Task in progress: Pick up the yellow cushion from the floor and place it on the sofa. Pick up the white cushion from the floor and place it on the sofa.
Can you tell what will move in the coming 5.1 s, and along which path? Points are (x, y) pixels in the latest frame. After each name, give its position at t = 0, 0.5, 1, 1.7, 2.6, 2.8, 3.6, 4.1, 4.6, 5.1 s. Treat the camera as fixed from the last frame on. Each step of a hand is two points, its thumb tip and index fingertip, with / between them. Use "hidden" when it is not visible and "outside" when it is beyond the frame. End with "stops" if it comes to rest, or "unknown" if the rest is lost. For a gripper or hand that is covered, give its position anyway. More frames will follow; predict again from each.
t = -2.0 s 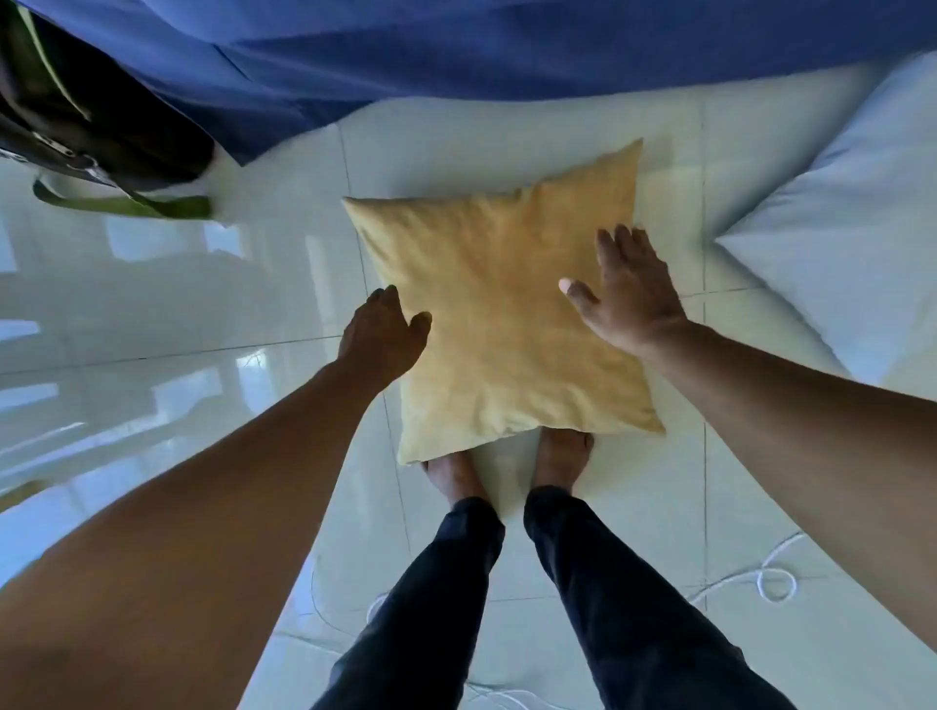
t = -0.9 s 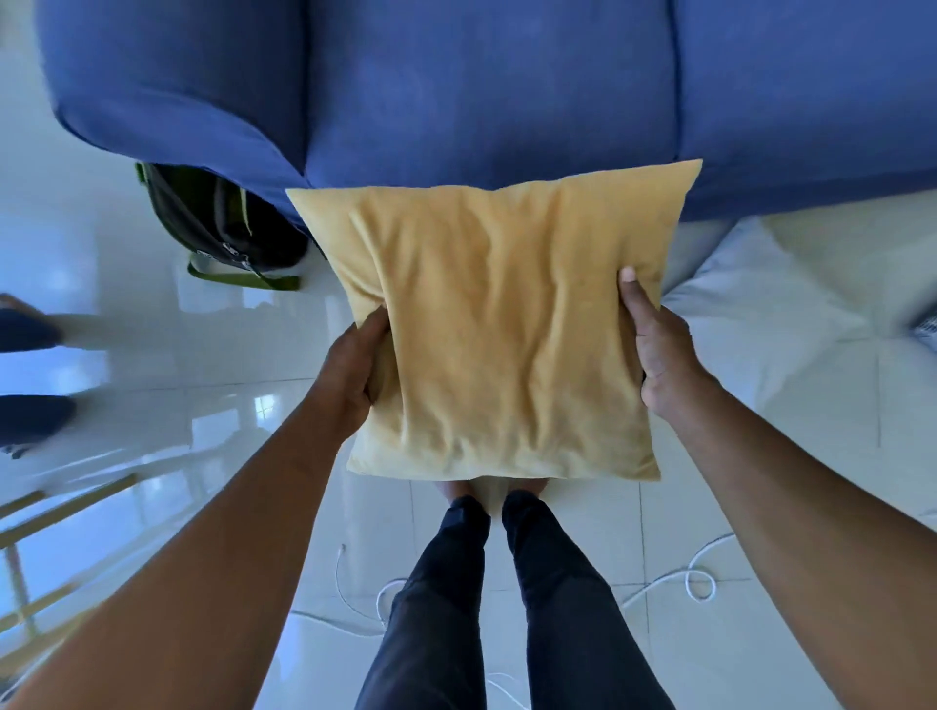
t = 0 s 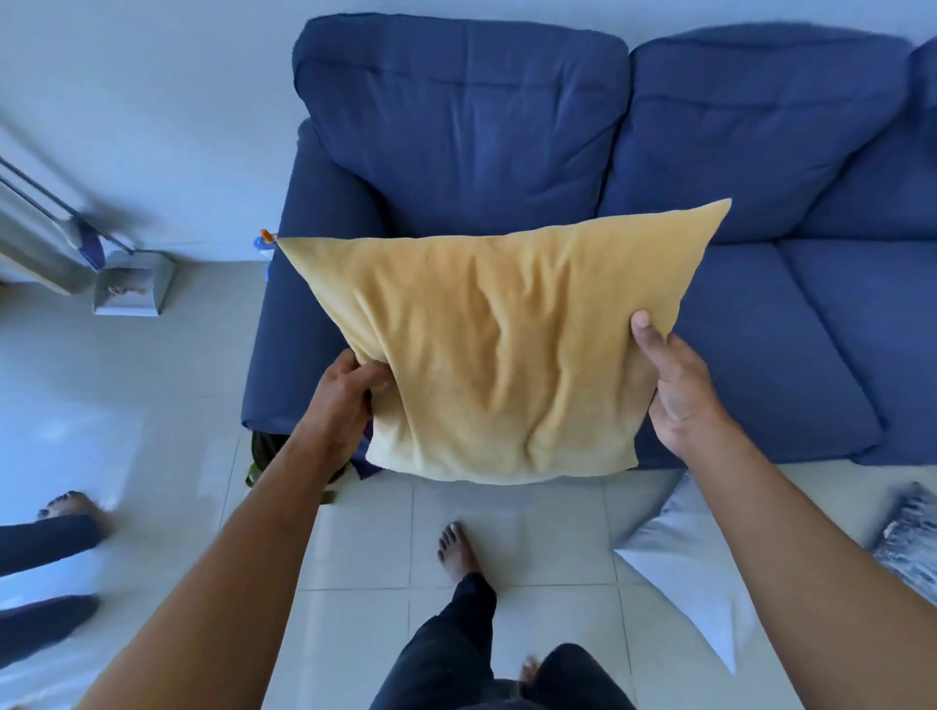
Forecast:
yellow cushion: (508, 351) (500, 265) (494, 205) (491, 214) (492, 219) (490, 228) stops
left hand: (394, 381)/(397, 356) (410, 262)/(403, 236) (421, 188)/(409, 174) (415, 156)/(413, 151) (402, 153)/(392, 170) (413, 183)/(410, 194) (678, 310)/(670, 285) (815, 494)/(815, 441) (890, 518)/(878, 487) (763, 520)/(744, 494)
right hand: (636, 308)/(623, 311) (597, 188)/(600, 196) (572, 121)/(578, 132) (557, 128)/(567, 133) (580, 118)/(583, 148) (582, 147)/(596, 168) (768, 369)/(813, 379) (891, 583)/outside outside (821, 587)/(844, 609)

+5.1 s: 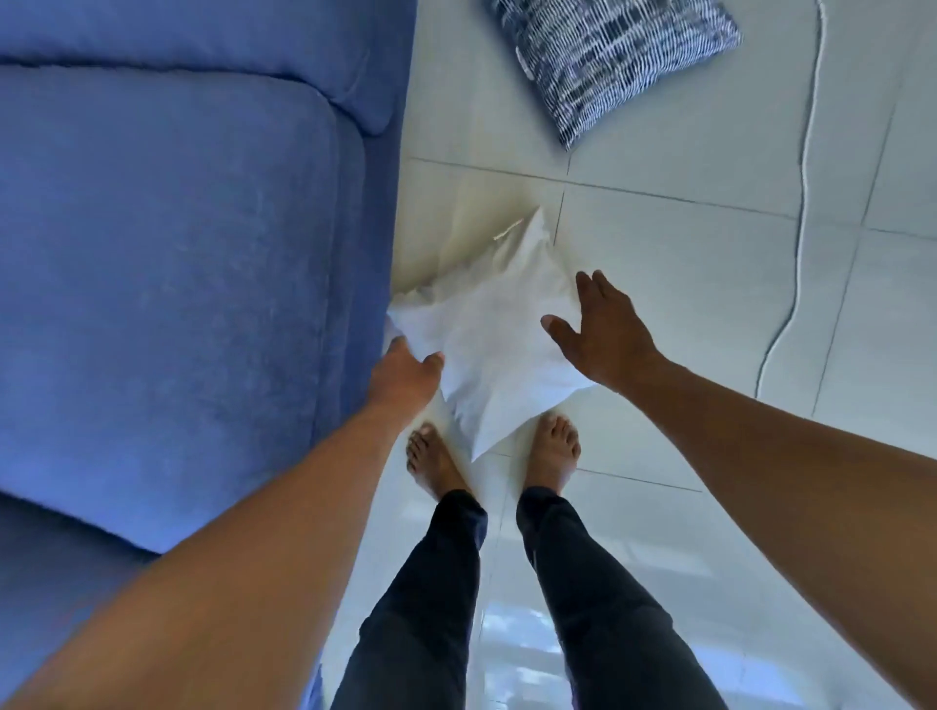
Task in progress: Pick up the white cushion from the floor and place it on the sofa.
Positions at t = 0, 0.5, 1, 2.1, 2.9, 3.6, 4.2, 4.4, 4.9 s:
white cushion: (495, 334) (504, 326) (546, 297) outside outside outside outside outside outside
left hand: (439, 350)/(403, 340) (453, 315)/(439, 337) (476, 285)/(463, 298) unknown
right hand: (548, 317)/(587, 279) (529, 271)/(560, 284) (606, 230)/(615, 242) unknown

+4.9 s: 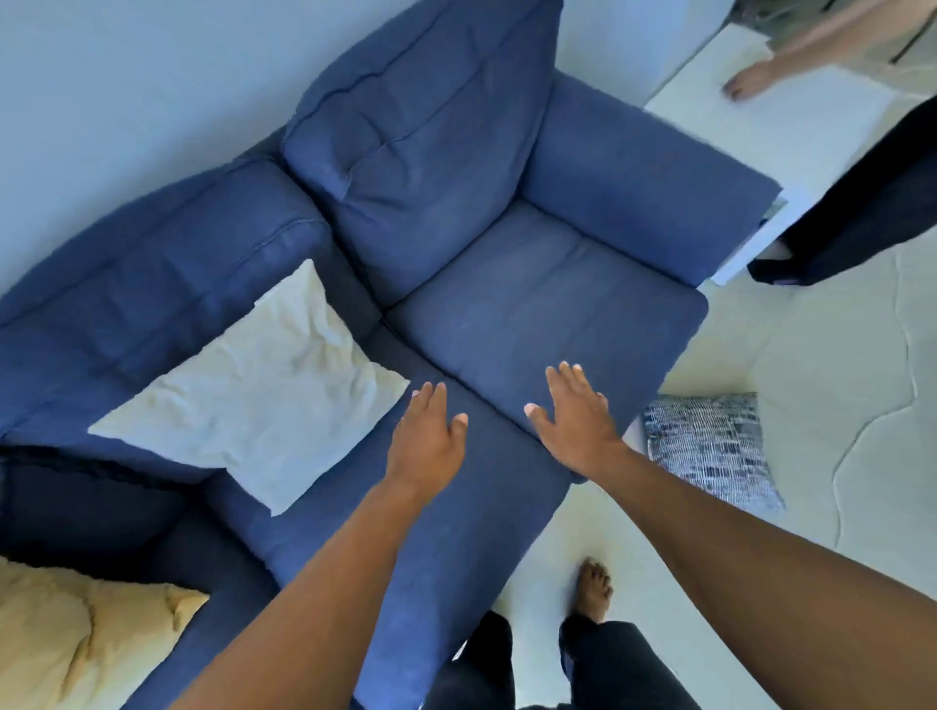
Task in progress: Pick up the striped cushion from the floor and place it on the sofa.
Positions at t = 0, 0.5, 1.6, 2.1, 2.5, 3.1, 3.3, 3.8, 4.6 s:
black-and-white striped cushion: (710, 449) (710, 449) (710, 449) (700, 437) (706, 440) (811, 382) (827, 346) (734, 279) (519, 203)
left hand: (456, 413)/(434, 383) (735, 467)/(695, 419) (758, 393)/(730, 373) (677, 424)/(651, 422) (703, 399)/(672, 412) (781, 338)/(773, 338) (792, 303)/(791, 304) (699, 259)/(698, 264) (500, 221)/(489, 208)
right hand: (532, 402)/(554, 367) (822, 486)/(850, 458) (813, 420)/(834, 417) (746, 418)/(768, 426) (745, 410)/(750, 423) (882, 343)/(882, 353) (913, 303)/(911, 314) (811, 215)/(804, 225) (562, 155)/(566, 140)

